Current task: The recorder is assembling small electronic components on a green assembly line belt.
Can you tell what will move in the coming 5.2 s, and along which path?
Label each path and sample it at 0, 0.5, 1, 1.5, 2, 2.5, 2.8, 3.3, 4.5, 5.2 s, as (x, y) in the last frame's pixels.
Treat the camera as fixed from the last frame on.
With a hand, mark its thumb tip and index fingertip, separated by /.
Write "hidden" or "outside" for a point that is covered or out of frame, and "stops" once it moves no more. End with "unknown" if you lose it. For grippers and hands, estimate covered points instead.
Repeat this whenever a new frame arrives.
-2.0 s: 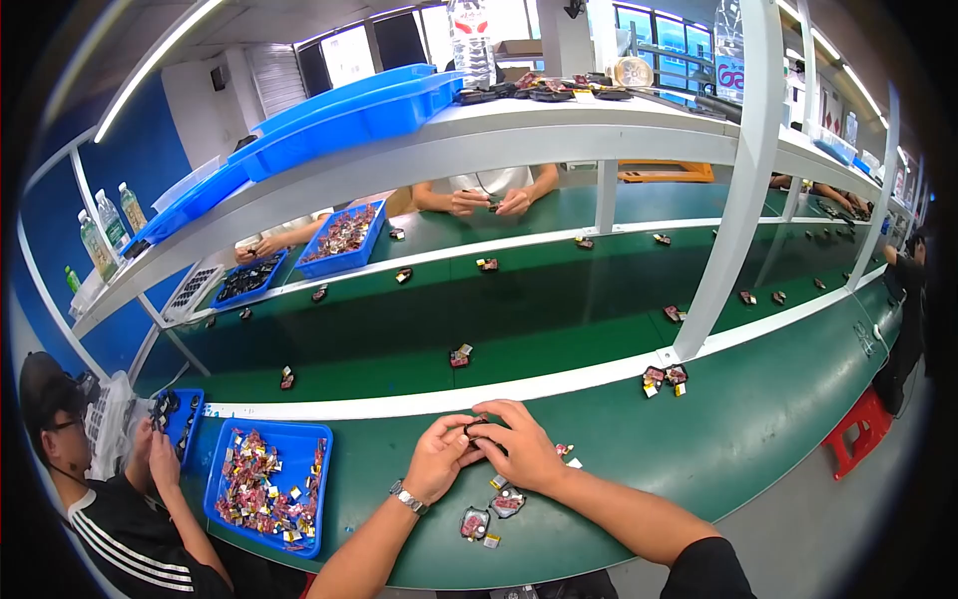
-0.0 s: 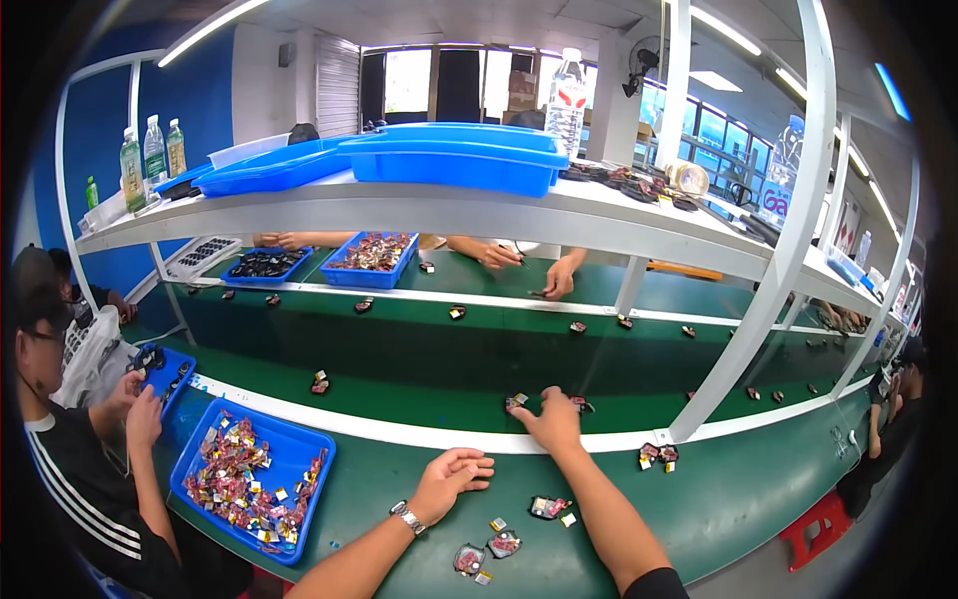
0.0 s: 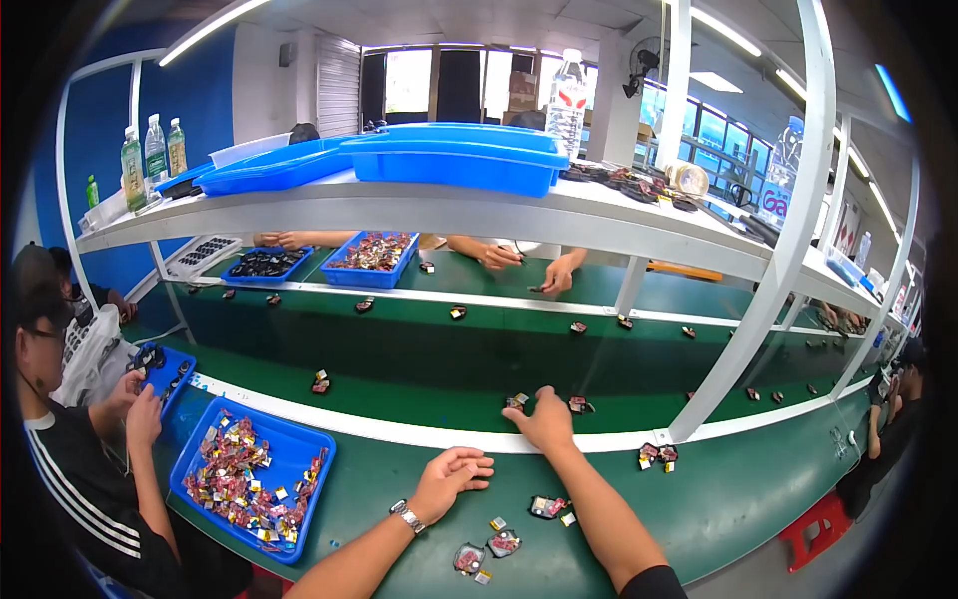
black shell with red circuit board: (515, 404) (504, 483) (511, 481) (505, 477) (503, 479) (505, 479) (503, 481) (500, 482) (497, 477) (492, 473)
left hand: (473, 466)/(481, 455) (469, 456)/(490, 465) (476, 470)/(490, 456) (483, 477)/(491, 461) (479, 476)/(489, 462) (485, 482)/(497, 465) (484, 483)/(497, 466) (484, 486)/(496, 468) (481, 480)/(488, 466) (481, 476)/(489, 463)
right hand: (514, 413)/(538, 398) (509, 484)/(500, 454) (495, 482)/(504, 464) (498, 480)/(496, 470) (503, 486)/(500, 476) (506, 490)/(510, 482) (505, 491)/(504, 485) (499, 492)/(498, 485) (497, 488)/(494, 477) (496, 485)/(492, 472)

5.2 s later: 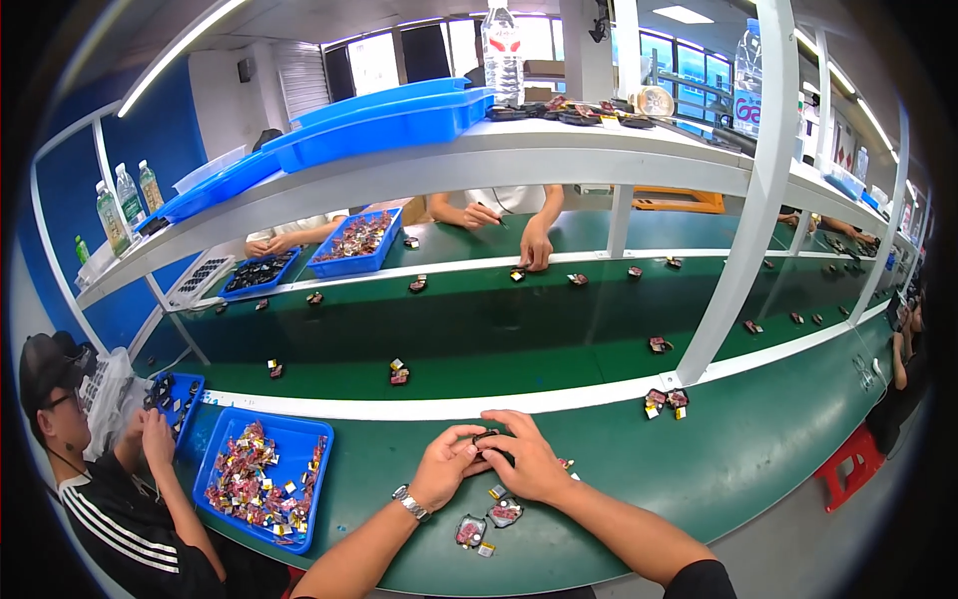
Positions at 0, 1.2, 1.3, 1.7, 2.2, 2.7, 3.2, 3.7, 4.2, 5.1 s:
black shell with red circuit board: (485, 442) (465, 442) (463, 442) (494, 392) (601, 352) stops
black shell with red circuit board: (398, 374) (398, 374) (398, 374) (398, 374) (403, 381) (422, 471) (475, 447) (470, 446) (473, 446) (479, 447)
left hand: (474, 446)/(482, 432) (475, 449)/(481, 433) (474, 449)/(480, 433) (468, 436)/(472, 415) (438, 416)/(439, 412) (454, 429)/(477, 429) (474, 447)/(485, 431) stops
right hand: (488, 454)/(482, 441) (485, 456)/(483, 444) (485, 457)/(482, 444) (521, 387)/(523, 376) (433, 382)/(459, 363) (487, 463)/(468, 417) (493, 454)/(490, 434) (497, 458)/(491, 450) (494, 463)/(490, 456) (488, 459)/(484, 450)

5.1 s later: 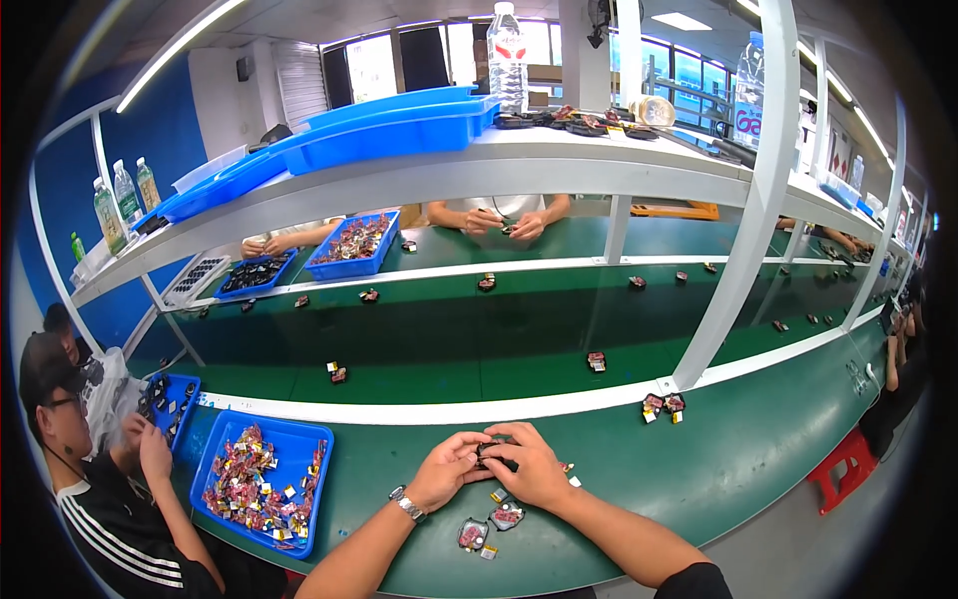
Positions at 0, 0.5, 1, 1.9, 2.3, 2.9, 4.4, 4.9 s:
black shell with red circuit board: (488, 451) (491, 447) (495, 448) (476, 445) (465, 452) (467, 443) hidden (529, 362)
black shell with red circuit board: (338, 374) (338, 374) (338, 374) (338, 374) (338, 374) (338, 374) (392, 382) (438, 475)
left hand: (477, 455)/(489, 440) (475, 452)/(481, 439) (473, 454)/(479, 441) (476, 450)/(482, 435) (474, 448)/(482, 436) (476, 446)/(483, 434) (433, 409)/(432, 405) (471, 443)/(493, 444)
right hand: (490, 462)/(486, 454) (488, 463)/(481, 452) (489, 463)/(483, 452) (491, 457)/(489, 446) (488, 455)/(485, 444) (490, 452)/(488, 447) (421, 378)/(437, 354) (491, 476)/(478, 424)

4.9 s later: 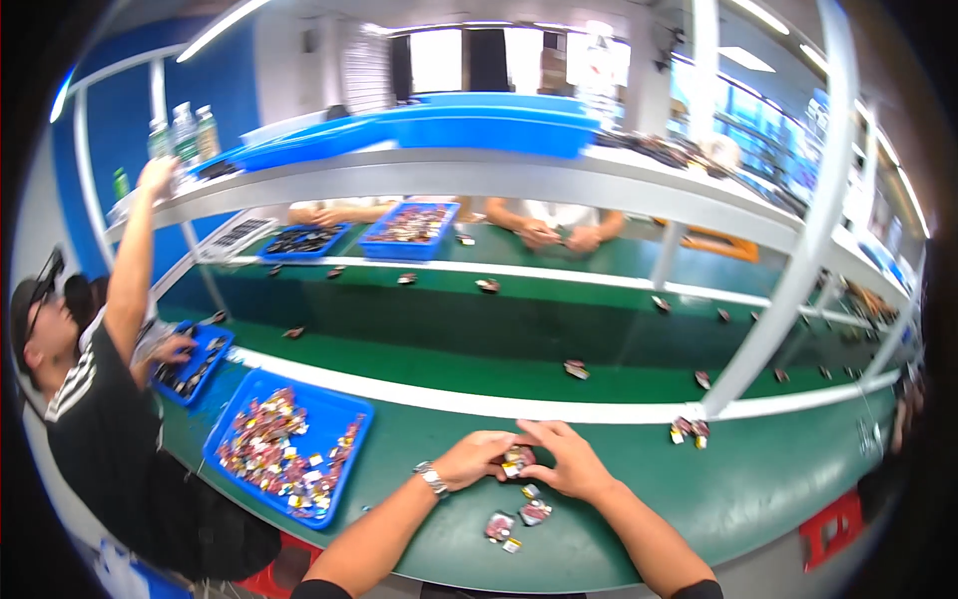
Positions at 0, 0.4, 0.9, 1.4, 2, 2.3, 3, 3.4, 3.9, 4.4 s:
black shell with red circuit board: (518, 458) (546, 446) (534, 439) (536, 444) (530, 444) (537, 447) (542, 447) stops
left hand: (513, 438)/(531, 443) (518, 446)/(527, 436) (516, 443)/(523, 433) (517, 448)/(526, 435) (522, 452)/(533, 437) (522, 454)/(533, 439) (520, 455)/(530, 438) (520, 458)/(531, 440) (517, 450)/(525, 438) (512, 448)/(519, 436)
right hand: (527, 473)/(525, 420) (531, 455)/(534, 441) (535, 453)/(529, 442) (536, 457)/(530, 446) (538, 460)/(538, 452) (542, 463)/(542, 455) (538, 464)/(536, 456) (534, 463)/(534, 457) (527, 460)/(526, 452) (524, 459)/(521, 449)

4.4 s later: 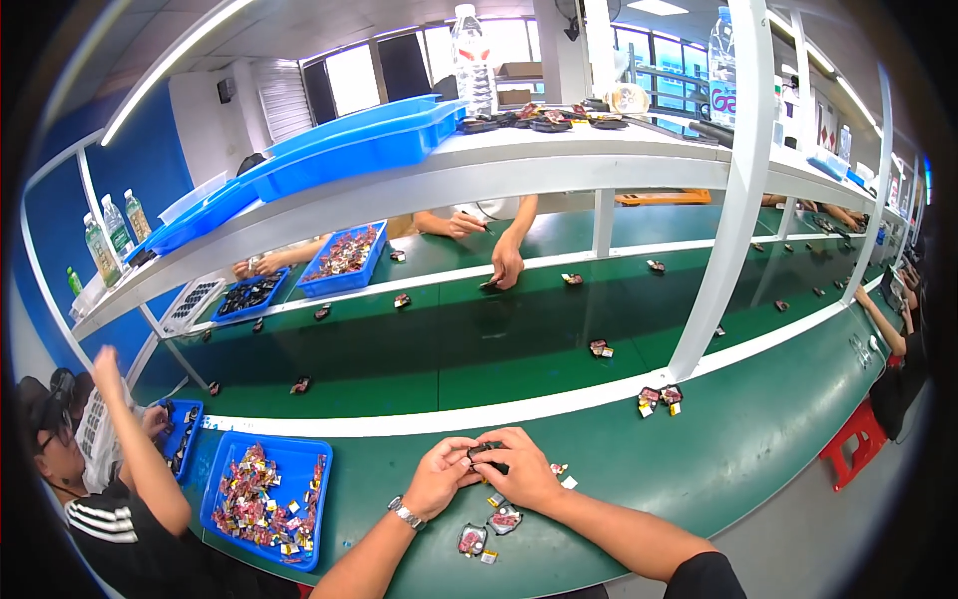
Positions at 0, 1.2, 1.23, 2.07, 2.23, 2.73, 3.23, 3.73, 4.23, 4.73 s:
black shell with red circuit board: (482, 455) (476, 454) (478, 453) (482, 454) (482, 454) (485, 456) (484, 461) (516, 378) (553, 361) (553, 361)
black shell with red circuit board: (301, 385) (301, 385) (301, 385) (301, 385) (301, 385) (301, 385) (301, 385) (301, 385) (301, 385) (258, 423)
left hand: (469, 458)/(475, 444) (464, 455)/(470, 446) (463, 455)/(469, 445) (469, 455)/(475, 443) (468, 455)/(477, 443) (475, 456)/(480, 445) (475, 455)/(479, 446) (457, 440)/(459, 429) (472, 457)/(475, 457) (462, 444)/(467, 439)
right hand: (482, 467)/(477, 458) (481, 471)/(471, 458) (481, 470)/(472, 457) (486, 462)/(483, 452) (487, 461)/(481, 451) (488, 459)/(486, 453) (484, 455)/(482, 443) (503, 373)/(511, 368) (388, 386)/(387, 358) (409, 389)/(400, 357)

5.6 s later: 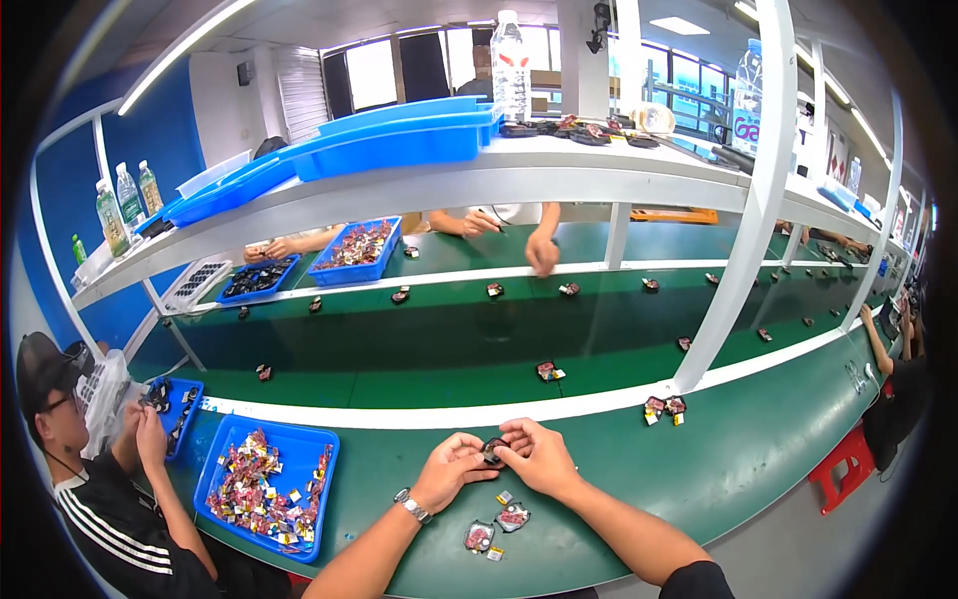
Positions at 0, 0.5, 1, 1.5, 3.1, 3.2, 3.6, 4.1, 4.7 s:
right hand: (498, 449)/(505, 429) (499, 459)/(495, 450) (498, 462)/(497, 456) (498, 465)/(496, 459) (489, 466)/(486, 458) (489, 466)/(486, 457) (489, 469)/(483, 458) (494, 464)/(487, 451) (494, 463)/(492, 452)

